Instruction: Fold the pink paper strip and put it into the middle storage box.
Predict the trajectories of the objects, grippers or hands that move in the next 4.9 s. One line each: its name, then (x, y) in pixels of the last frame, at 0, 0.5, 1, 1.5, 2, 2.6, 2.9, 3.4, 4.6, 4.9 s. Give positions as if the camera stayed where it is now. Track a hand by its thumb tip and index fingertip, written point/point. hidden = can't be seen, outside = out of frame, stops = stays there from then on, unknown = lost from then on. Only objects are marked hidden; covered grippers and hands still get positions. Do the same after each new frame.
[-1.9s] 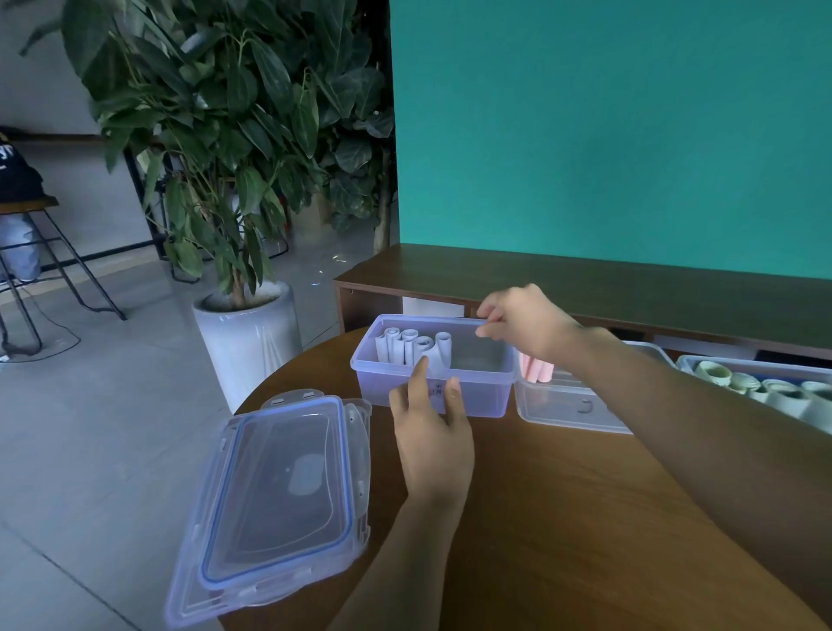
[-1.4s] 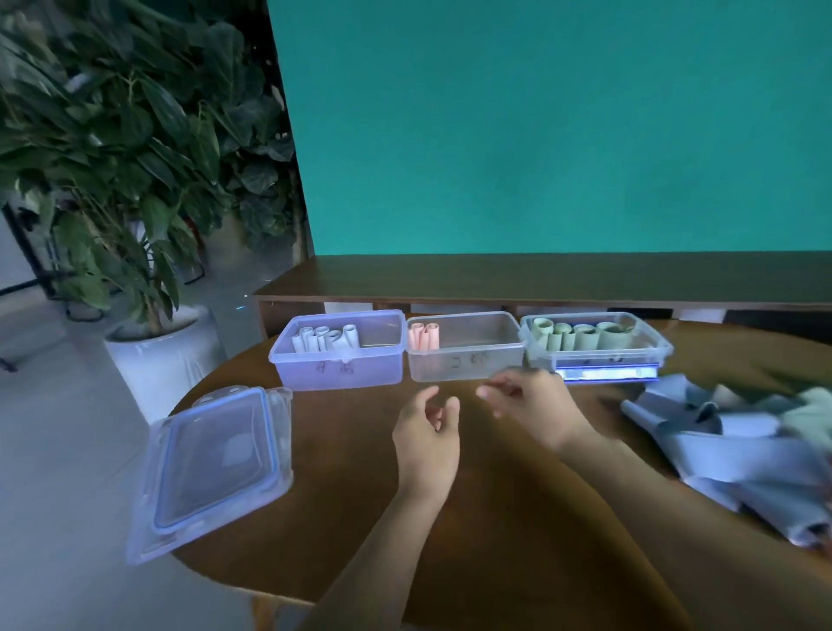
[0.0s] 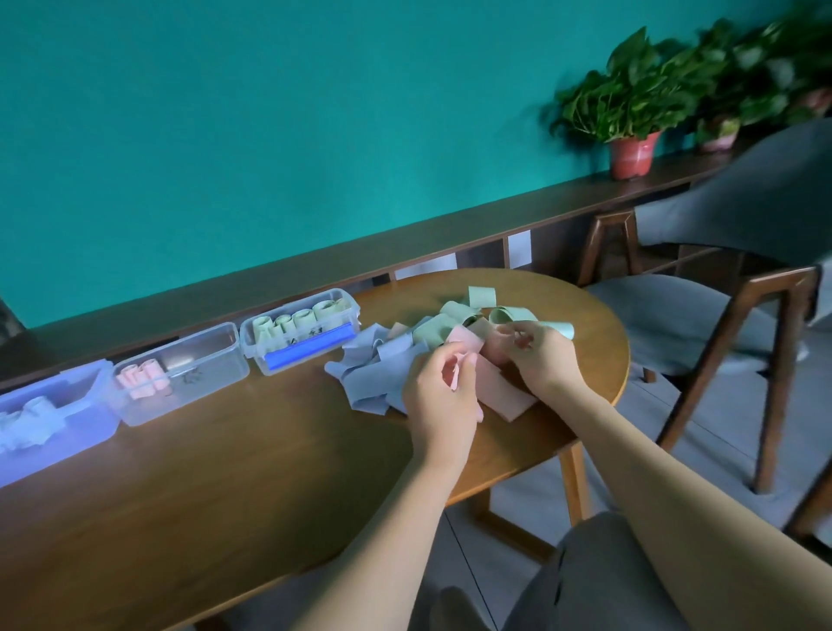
pink paper strip: (495, 343) (476, 318) (300, 396) (37, 568) outside outside outside (57, 597) (210, 508) (201, 501)
left hand: (469, 354)/(465, 347) (463, 331)/(455, 316) (294, 287)/(288, 271) outside outside outside/(5, 492) outside/(2, 446) (12, 448)/outside (154, 415)/(158, 406) (143, 441)/(145, 427)
right hand: (509, 332)/(509, 321) (469, 288)/(469, 297) (299, 256)/(307, 241) (39, 450)/(46, 360) (51, 481)/(18, 428) (81, 434)/(40, 418) (21, 449)/outside (64, 427)/(91, 401) (189, 401)/(192, 393) (196, 416)/(201, 403)

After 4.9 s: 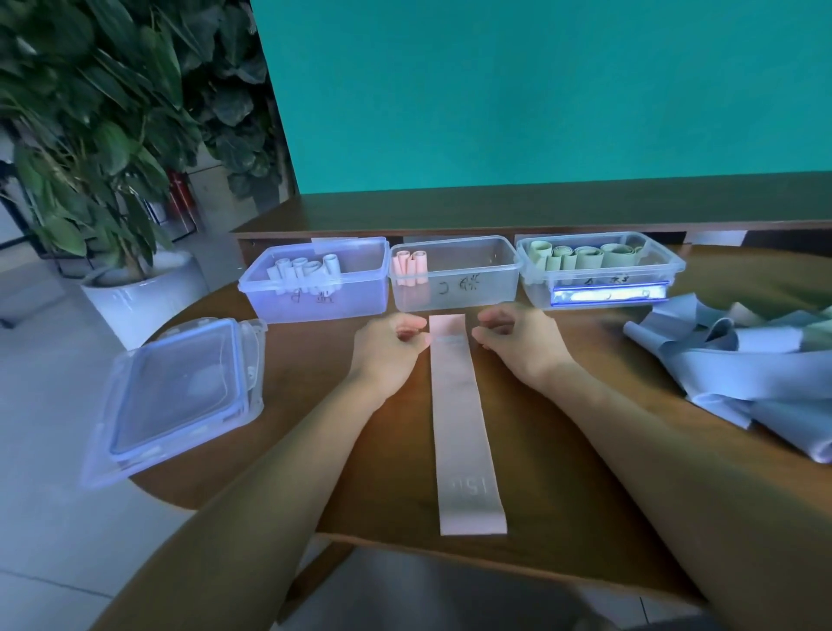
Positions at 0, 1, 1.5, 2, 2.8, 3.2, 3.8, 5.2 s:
left hand: (425, 332)/(425, 318) (469, 565)/(461, 498) (469, 549)/(466, 510) (475, 540)/(469, 521) (465, 510)/(438, 515) (455, 519)/(465, 524) (467, 525)/(453, 521) (453, 501)/(461, 508)
right hand: (478, 328)/(480, 315) (483, 573)/(478, 534) (492, 531)/(481, 525) (492, 533)/(481, 528) (483, 518)/(497, 519) (493, 541)/(486, 540) (483, 532)/(487, 530) (482, 524)/(480, 513)

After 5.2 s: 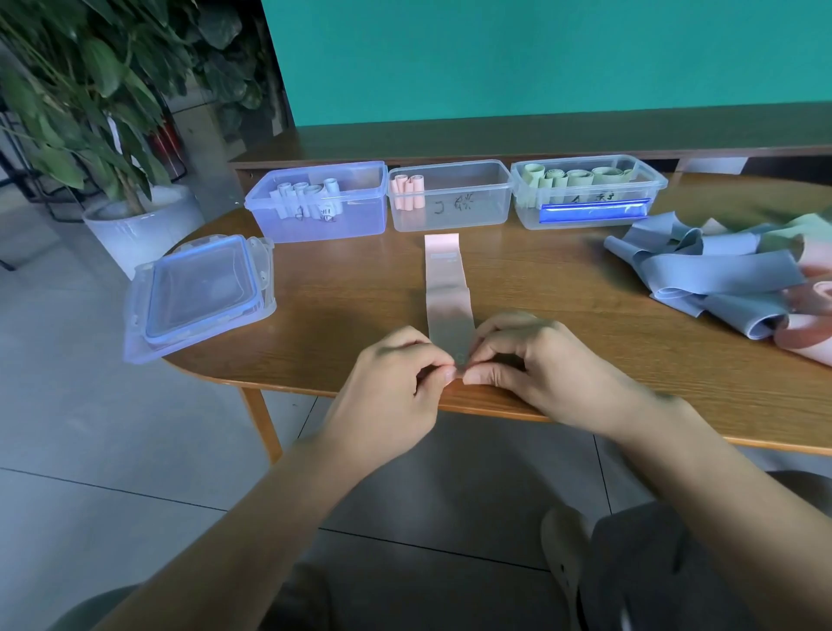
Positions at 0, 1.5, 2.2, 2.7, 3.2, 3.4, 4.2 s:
left hand: (444, 367)/(450, 372) (454, 353)/(443, 355) (448, 350)/(439, 351) (449, 345)/(440, 349) (451, 339)/(447, 339) (450, 335)/(447, 332) (441, 338)/(443, 329)
right hand: (466, 377)/(465, 375) (470, 348)/(472, 354) (467, 352)/(473, 348) (465, 349)/(472, 350) (464, 334)/(466, 335) (465, 336)/(463, 335) (472, 344)/(468, 343)

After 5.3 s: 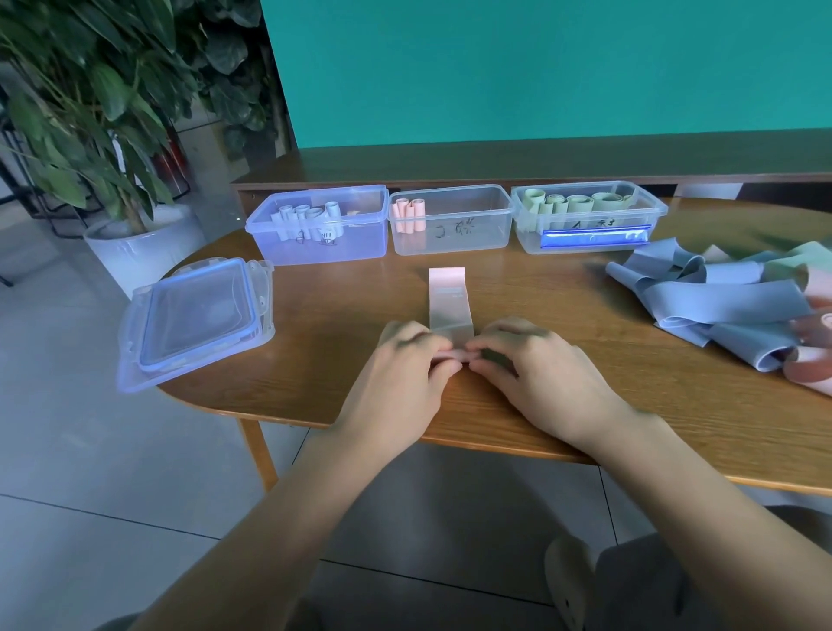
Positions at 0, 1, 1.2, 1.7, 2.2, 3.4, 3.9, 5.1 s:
left hand: (454, 355)/(453, 347) (449, 340)/(456, 334) (443, 341)/(451, 336) (440, 344)/(451, 338) (439, 346)/(452, 337) (444, 350)/(450, 347) (440, 342)/(445, 340) (438, 328)/(439, 322)
right hand: (473, 358)/(463, 347) (475, 331)/(460, 327) (494, 321)/(458, 312) (469, 307)/(441, 300) (460, 285)/(452, 278) (469, 327)/(463, 344) (462, 348)/(462, 340) (463, 329)/(454, 319)

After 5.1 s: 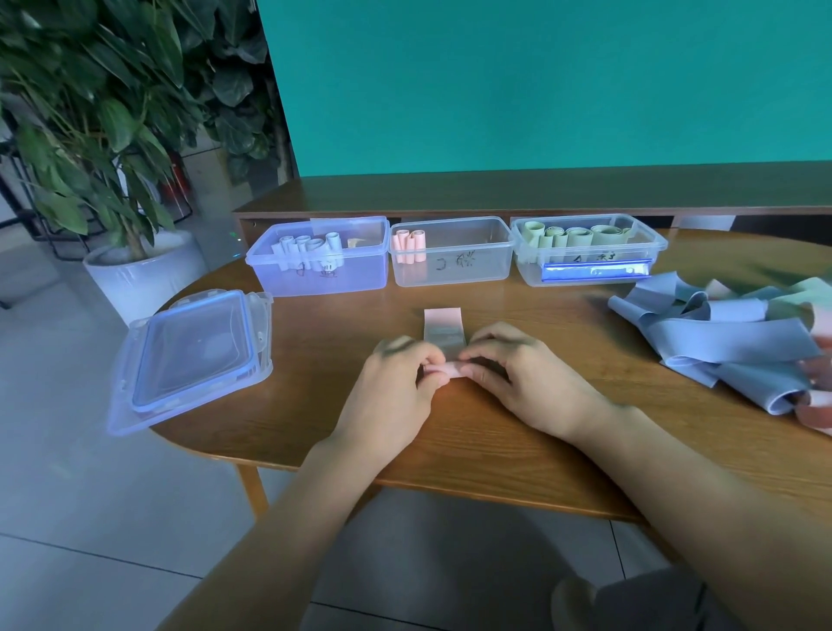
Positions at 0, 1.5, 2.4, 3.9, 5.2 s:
pink paper strip: (446, 353) (442, 331) (441, 318) (441, 279) (433, 242)
left hand: (440, 366)/(441, 360) (437, 332)/(439, 319) (435, 323)/(444, 306) (442, 281)/(439, 273) (413, 246)/(415, 242)
right hand: (465, 367)/(456, 356) (462, 342)/(449, 325) (457, 318)/(444, 306) (450, 278)/(443, 269) (435, 229)/(436, 223)

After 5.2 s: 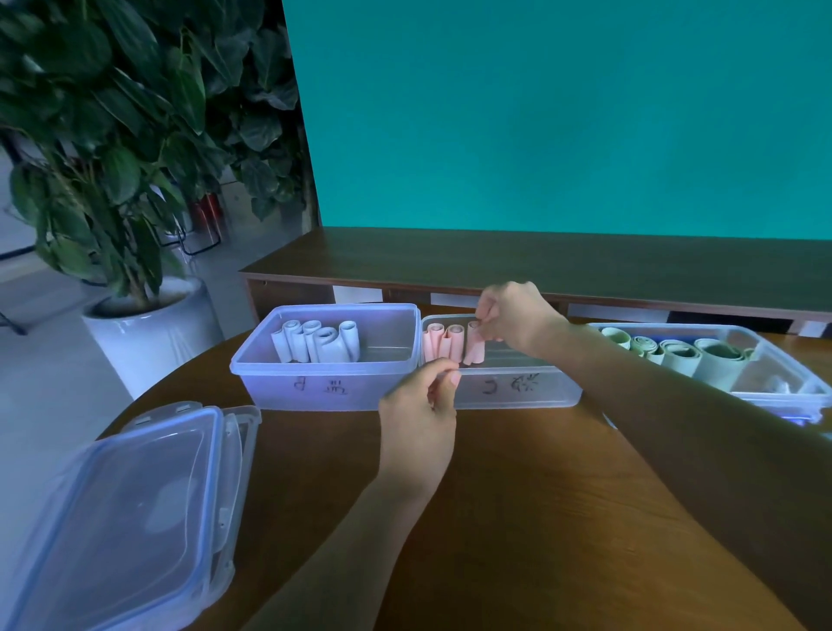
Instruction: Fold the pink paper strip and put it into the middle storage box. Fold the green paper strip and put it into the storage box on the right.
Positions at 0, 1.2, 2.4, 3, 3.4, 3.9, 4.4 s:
left hand: (454, 371)/(455, 358) (451, 379)/(451, 357) (450, 377)/(441, 346) (590, 448)/(573, 413) outside outside outside
right hand: (478, 328)/(481, 321) (481, 335)/(480, 338) (490, 336)/(493, 319) (665, 447)/(662, 426) outside outside outside

